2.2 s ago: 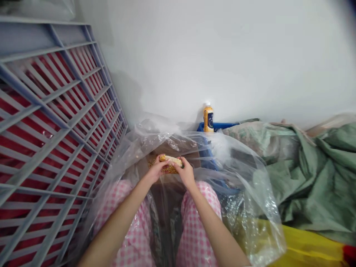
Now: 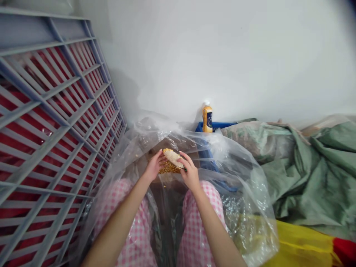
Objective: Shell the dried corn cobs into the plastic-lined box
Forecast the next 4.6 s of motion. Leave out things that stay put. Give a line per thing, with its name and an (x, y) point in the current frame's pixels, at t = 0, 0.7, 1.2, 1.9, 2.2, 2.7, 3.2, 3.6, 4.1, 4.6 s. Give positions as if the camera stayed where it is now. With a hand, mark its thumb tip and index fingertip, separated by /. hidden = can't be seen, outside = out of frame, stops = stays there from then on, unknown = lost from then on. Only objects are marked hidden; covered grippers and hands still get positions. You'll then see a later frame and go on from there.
mostly shelled corn cob: (174, 158) (171, 158) (173, 156) (167, 157) (172, 162) (174, 163) (174, 167) (175, 169) stops
left hand: (162, 150)/(165, 154) (164, 153)/(165, 150) (165, 154)/(164, 148) (165, 156)/(166, 150) (173, 164)/(172, 151) (176, 168)/(175, 155) (175, 168)/(175, 157) (177, 172)/(179, 160) stops
right hand: (183, 170)/(175, 161) (182, 170)/(172, 163) (183, 169)/(173, 164) (182, 164)/(177, 155) (179, 160)/(178, 159) (177, 162)/(177, 160) (181, 163)/(177, 160) (178, 162)/(177, 161) (181, 160)/(177, 159) (180, 164)/(177, 160)

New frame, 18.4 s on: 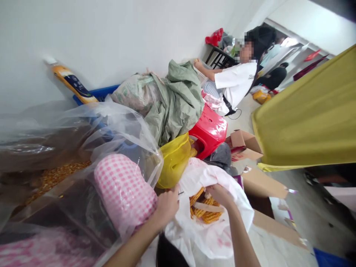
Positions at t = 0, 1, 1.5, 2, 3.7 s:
small green-handled pick tool: (180, 194) (187, 162) (184, 162) (181, 163) (168, 168)
white sack of corn cobs: (209, 211) (217, 187) (213, 189) (208, 189) (201, 189)
full yellow corn cob: hidden hidden hidden (198, 176) (229, 201)
left hand: (179, 199)/(179, 184) (193, 167)/(190, 147) (188, 168)/(189, 148) (182, 170)/(186, 150) (174, 174)/(178, 159)
right hand: (207, 181)/(202, 182) (195, 191)/(191, 189) unknown

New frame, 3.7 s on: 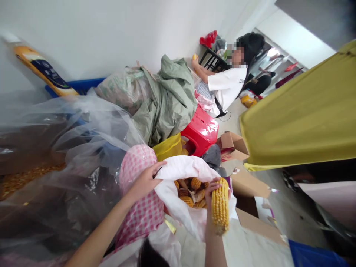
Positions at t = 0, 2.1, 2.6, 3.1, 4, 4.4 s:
small green-handled pick tool: (157, 173) hidden hidden (121, 200) hidden hidden
white sack of corn cobs: (192, 197) (195, 186) (195, 186) (195, 186) (195, 186) (197, 191)
full yellow corn cob: (220, 205) (219, 143) (212, 143) (209, 145) (156, 156) (147, 156)
right hand: (226, 185)/(223, 175) (237, 136)/(235, 134) (229, 135)/(228, 134) (223, 137)/(222, 135) (200, 198)/(194, 195) (202, 156)/(205, 150)

